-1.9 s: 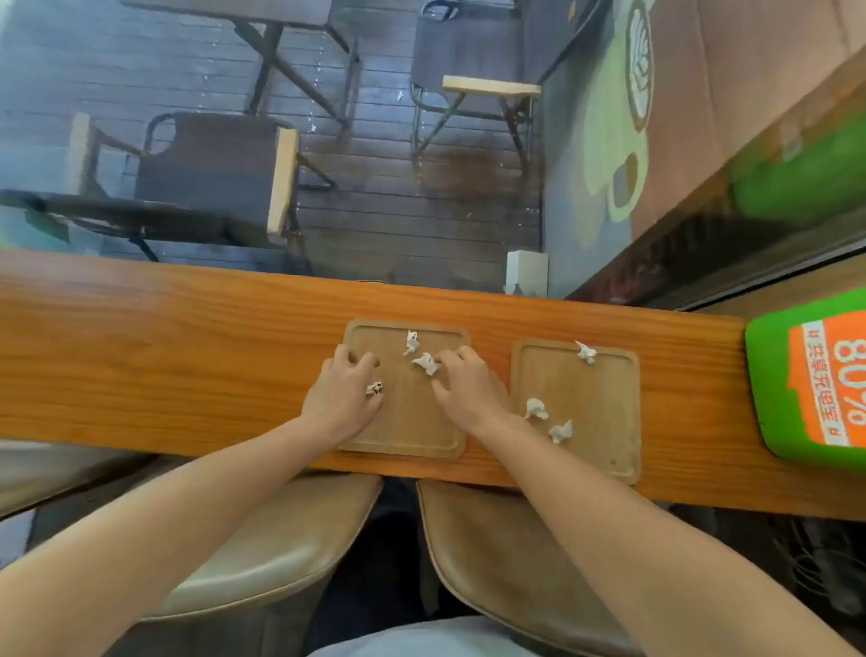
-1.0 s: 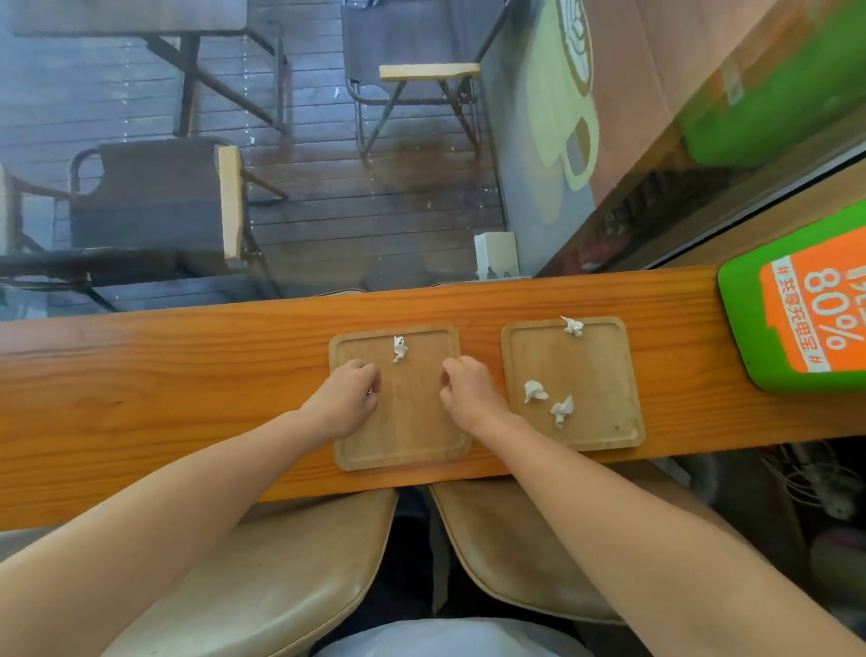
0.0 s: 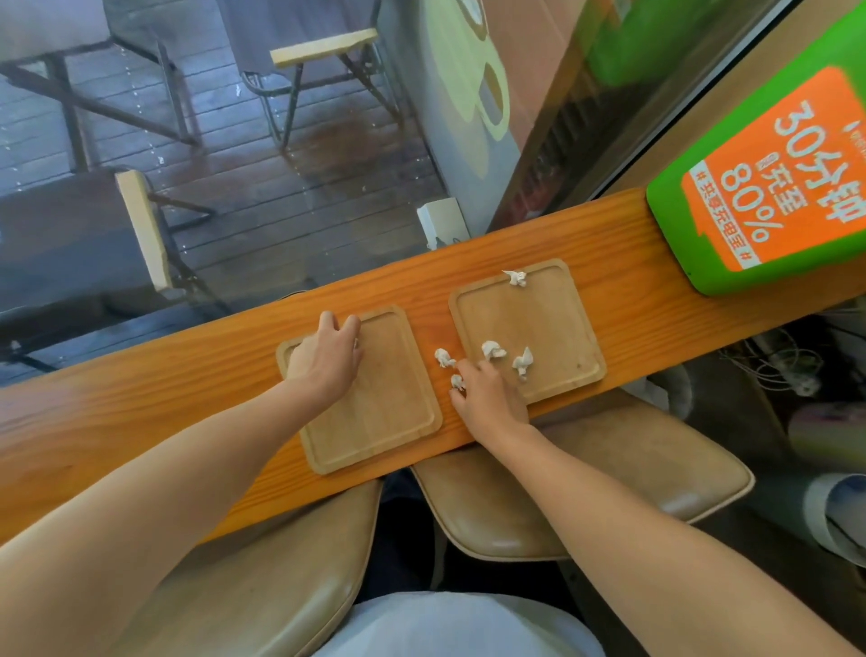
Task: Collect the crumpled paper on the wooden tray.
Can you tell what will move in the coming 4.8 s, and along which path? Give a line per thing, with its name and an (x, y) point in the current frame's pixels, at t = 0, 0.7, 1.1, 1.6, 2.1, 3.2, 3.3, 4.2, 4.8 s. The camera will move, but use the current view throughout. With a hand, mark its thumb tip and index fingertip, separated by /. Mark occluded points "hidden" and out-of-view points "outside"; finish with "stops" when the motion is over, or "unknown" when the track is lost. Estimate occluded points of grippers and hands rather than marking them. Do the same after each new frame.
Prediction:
crumpled white paper: (516, 278) (516, 278) (516, 278) (516, 278) (516, 278) (516, 278) (516, 278) (516, 278) (527, 302)
left hand: (359, 346)/(351, 331) (368, 346)/(361, 367) (424, 342)/(430, 347) (456, 348)/(441, 336) (457, 357)/(440, 351) (441, 367)/(445, 366) (441, 367)/(459, 360) (511, 348)/(491, 326) (494, 355)/(488, 353)
right hand: (453, 384)/(457, 369) (470, 385)/(474, 404) (539, 397)/(522, 382) (540, 368)/(540, 369) (514, 360)/(521, 351) (539, 374)/(534, 378) (546, 388)/(535, 378) (523, 290)/(525, 267) (530, 300)/(533, 304)

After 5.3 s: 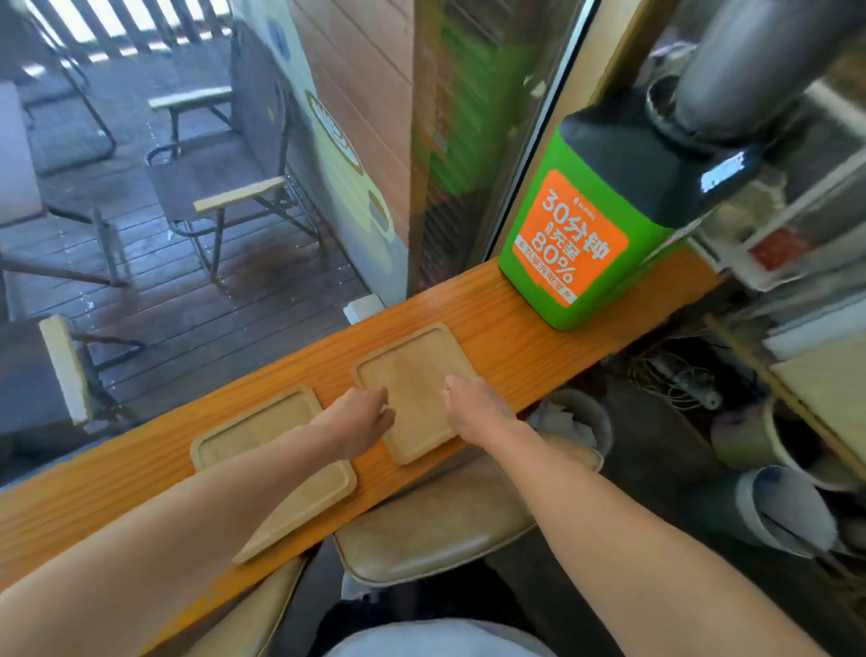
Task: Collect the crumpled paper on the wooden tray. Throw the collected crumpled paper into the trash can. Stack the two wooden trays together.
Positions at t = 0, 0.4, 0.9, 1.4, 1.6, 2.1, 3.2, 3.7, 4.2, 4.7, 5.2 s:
crumpled white paper: hidden hidden (678, 519) (707, 566) (671, 539) hidden hidden hidden hidden hidden hidden
crumpled white paper: (456, 401) (507, 454) (741, 558) (769, 583) (734, 560) (645, 461) hidden hidden hidden hidden hidden
left hand: (393, 406)/(383, 414) (448, 442)/(434, 444) (680, 518)/(661, 517) (715, 568)/(700, 565) (678, 538)/(663, 538) (607, 458)/(599, 457) (560, 441)/(560, 424) (602, 432)/(596, 423) (616, 403)/(600, 394) (451, 443)/(439, 440) (395, 433)/(387, 437)
right hand: (451, 388)/(455, 401) (510, 452)/(512, 467) (743, 566)/(741, 570) (779, 590)/(769, 584) (744, 564)/(736, 564) (649, 463)/(648, 468) (570, 442)/(567, 423) (634, 429)/(633, 425) (663, 408)/(664, 404) (519, 405)/(525, 405) (477, 389)/(482, 388)

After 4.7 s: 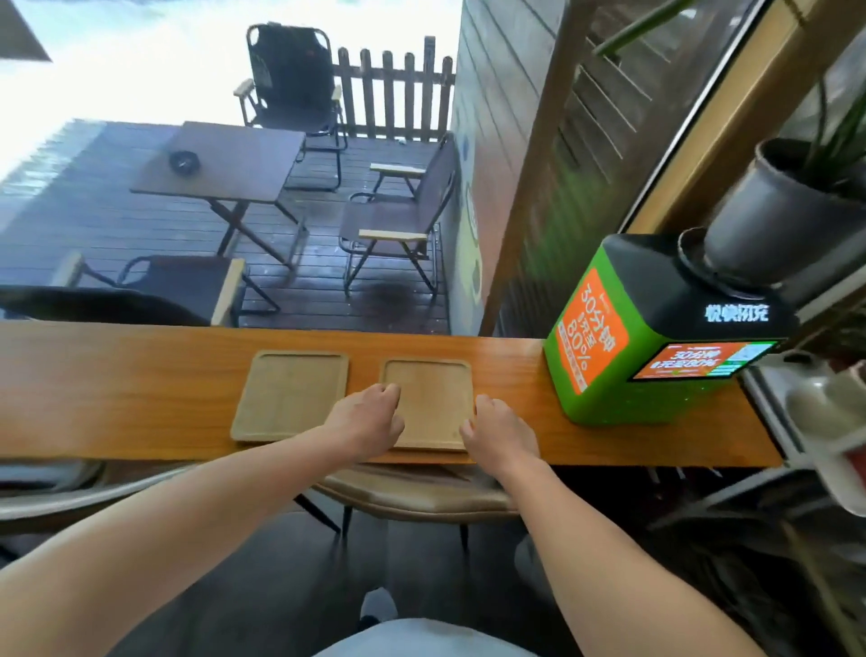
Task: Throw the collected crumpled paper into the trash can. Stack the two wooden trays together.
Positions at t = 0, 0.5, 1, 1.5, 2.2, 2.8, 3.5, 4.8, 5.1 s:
square wooden tray: (426, 402) (426, 402) (427, 413) (405, 405) (303, 401) (309, 402) (305, 405) (373, 317) (499, 350)
square wooden tray: (291, 396) (291, 396) (291, 396) (291, 396) hidden hidden hidden (330, 363) (448, 415)
left hand: (401, 412)/(396, 407) (375, 399)/(369, 399) (386, 404)/(370, 399) (361, 375)/(356, 390) (250, 374)/(250, 390) (260, 381)/(246, 403) (249, 388)/(242, 393) (323, 270)/(321, 292) (457, 288)/(449, 319)
right hand: (468, 415)/(474, 420) (454, 406)/(462, 411) (454, 405)/(475, 403) (445, 385)/(454, 404) (336, 377)/(352, 394) (335, 387)/(350, 392) (339, 389)/(347, 394) (398, 312)/(399, 328) (546, 371)/(541, 381)

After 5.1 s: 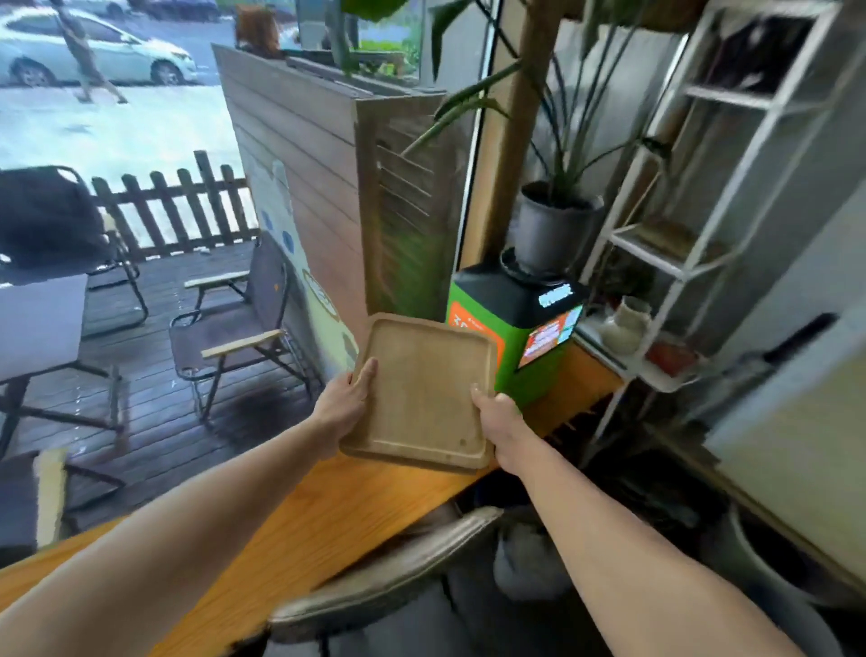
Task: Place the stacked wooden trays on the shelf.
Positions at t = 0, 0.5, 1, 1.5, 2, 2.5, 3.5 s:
square wooden tray: (422, 393) (736, 450) outside (833, 282) (751, 241) (684, 235) (676, 240)
square wooden tray: (414, 465) (717, 528) (838, 454) (818, 329) hidden hidden hidden
left hand: (375, 356)/(374, 386) (690, 399)/(664, 414) (830, 340)/(791, 352) (802, 243)/(768, 261) (726, 221)/(705, 240) (669, 232)/(665, 244) (667, 238)/(659, 244)
right hand: (470, 388)/(467, 399) (814, 462)/(793, 475) outside outside (782, 216)/(771, 230) (693, 217)/(687, 229) (683, 223)/(676, 230)

